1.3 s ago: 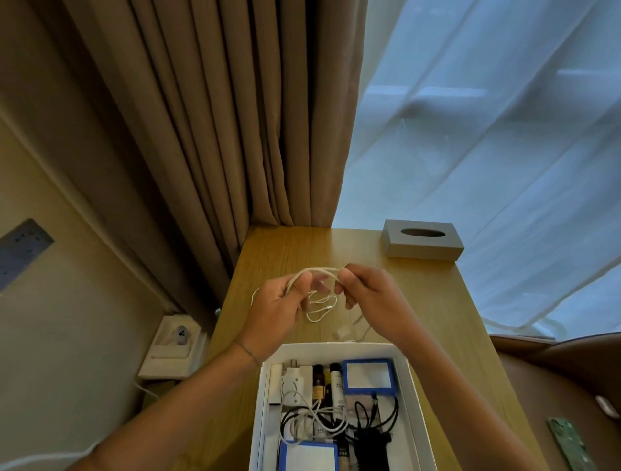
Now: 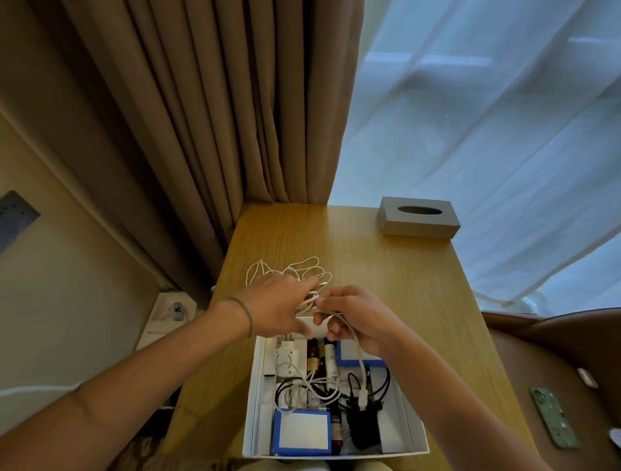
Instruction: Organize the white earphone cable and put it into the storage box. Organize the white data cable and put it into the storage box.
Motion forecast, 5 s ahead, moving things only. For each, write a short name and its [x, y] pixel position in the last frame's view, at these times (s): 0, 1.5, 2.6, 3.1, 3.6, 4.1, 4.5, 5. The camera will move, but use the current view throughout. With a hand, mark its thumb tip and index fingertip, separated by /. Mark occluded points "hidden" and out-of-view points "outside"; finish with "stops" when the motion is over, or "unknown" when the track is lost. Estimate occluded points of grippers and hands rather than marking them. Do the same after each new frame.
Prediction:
white earphone cable: [325, 311] [352, 357] [397, 420] [401, 417] [400, 426] [398, 402] stops
left hand: [316, 335]/[310, 302] [340, 364]/[352, 324] [387, 410]/[376, 418] [405, 432]/[374, 445] [396, 435]/[368, 451] [354, 377]/[349, 388] [314, 309]/[314, 314] [278, 283]/[274, 281]
right hand: [316, 302]/[311, 308] [355, 339]/[343, 354] [381, 385]/[388, 384] [383, 374]/[378, 368] [380, 379]/[378, 376] [360, 331]/[354, 336] [338, 289]/[328, 288] [316, 279]/[306, 280]

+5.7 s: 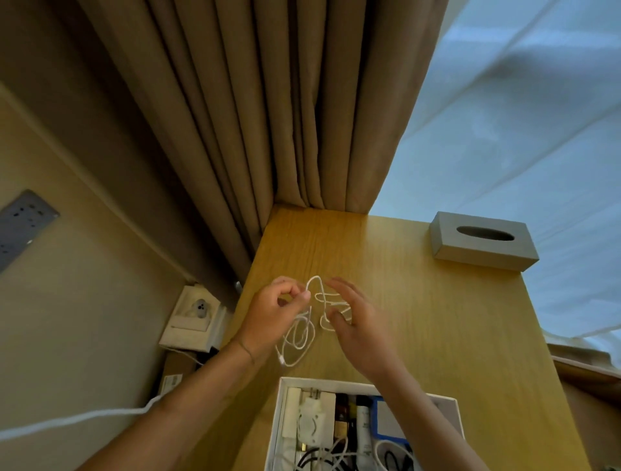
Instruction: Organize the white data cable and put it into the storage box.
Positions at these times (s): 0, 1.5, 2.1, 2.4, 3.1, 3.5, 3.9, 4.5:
long white data cable: [309, 316] [355, 344] [312, 302] [284, 311] [358, 362] [310, 312] [277, 313] [348, 375]
left hand: [307, 293]/[305, 307] [377, 393]/[323, 381] [293, 269]/[326, 276] [256, 237]/[293, 254] [373, 409]/[353, 423] [283, 281]/[334, 306] [248, 247]/[284, 289] [365, 401]/[331, 425]
right hand: [328, 307]/[324, 278] [354, 325]/[361, 353] [328, 337]/[328, 365] [307, 399]/[311, 432] [381, 331]/[401, 376] [330, 350]/[334, 388] [297, 393]/[303, 432] [366, 334]/[372, 371]

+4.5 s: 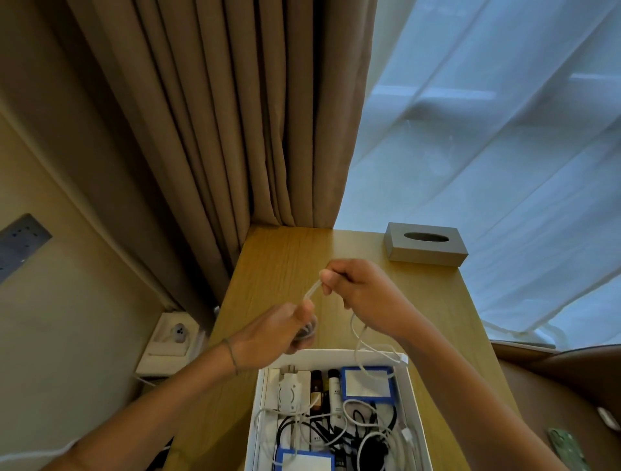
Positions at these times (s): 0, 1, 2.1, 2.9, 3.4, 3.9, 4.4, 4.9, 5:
long white data cable: [310, 311] [258, 264] [293, 306] [297, 304] [340, 369] [319, 367] [298, 361] [309, 388] [311, 389]
left hand: [317, 302]/[300, 344] [266, 237]/[276, 270] [289, 277]/[315, 294] [293, 275]/[301, 315] [351, 347]/[337, 391] [335, 394]/[332, 337] [311, 390]/[320, 346] [324, 430]/[323, 373] [332, 412]/[321, 385]
right hand: [319, 272]/[324, 294] [273, 339]/[276, 369] [309, 297]/[294, 316] [326, 350]/[309, 363] [337, 308]/[334, 314] [325, 341]/[334, 347] [313, 379]/[317, 391] [313, 385]/[316, 401] [317, 385]/[316, 407]

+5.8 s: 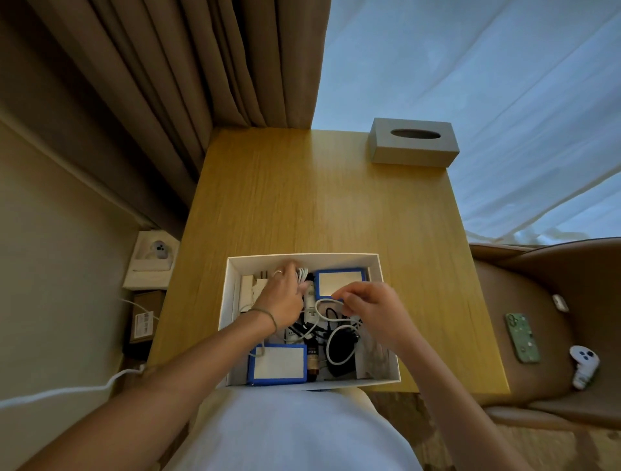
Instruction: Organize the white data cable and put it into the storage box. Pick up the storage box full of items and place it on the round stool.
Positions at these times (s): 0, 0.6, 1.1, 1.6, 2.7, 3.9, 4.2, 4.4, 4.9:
white earphone cable: [375, 350] [375, 350] [375, 350] [388, 329] outside hidden hidden hidden hidden
long white data cable: [301, 277] [314, 293] [306, 298] [312, 294] [413, 408] hidden hidden hidden hidden
white storage box: [306, 320] [306, 320] [306, 320] [310, 316] [388, 426] hidden hidden hidden hidden
left hand: [305, 279]/[300, 272] [319, 288]/[306, 263] [226, 294]/[215, 274] [231, 308]/[230, 303] [343, 318]/[354, 308] unknown
right hand: [344, 293]/[332, 296] [355, 303]/[343, 305] [378, 301]/[386, 280] [387, 304]/[384, 284] outside unknown

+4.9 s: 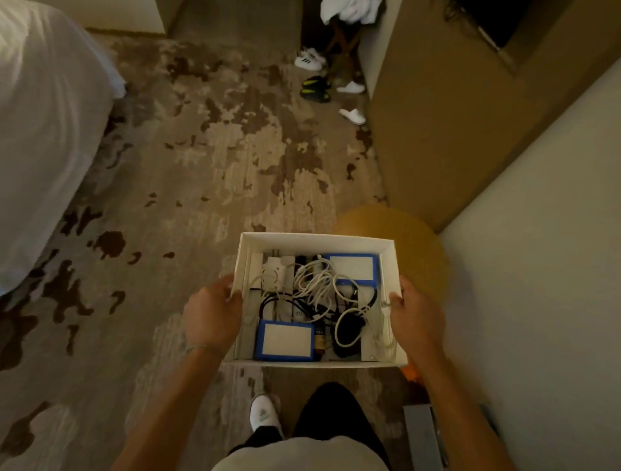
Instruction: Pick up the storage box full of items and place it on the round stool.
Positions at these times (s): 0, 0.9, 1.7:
white earphone cable: [385, 328] [442, 262] [436, 270]
long white data cable: [316, 281] [401, 234] [402, 241]
white storage box: [316, 299] [402, 246] [402, 251]
left hand: [236, 289]/[246, 291] [358, 233]/[362, 229] [362, 240]/[360, 233]
right hand: [393, 292]/[398, 272] [445, 248]/[447, 241] [440, 256]/[444, 248]

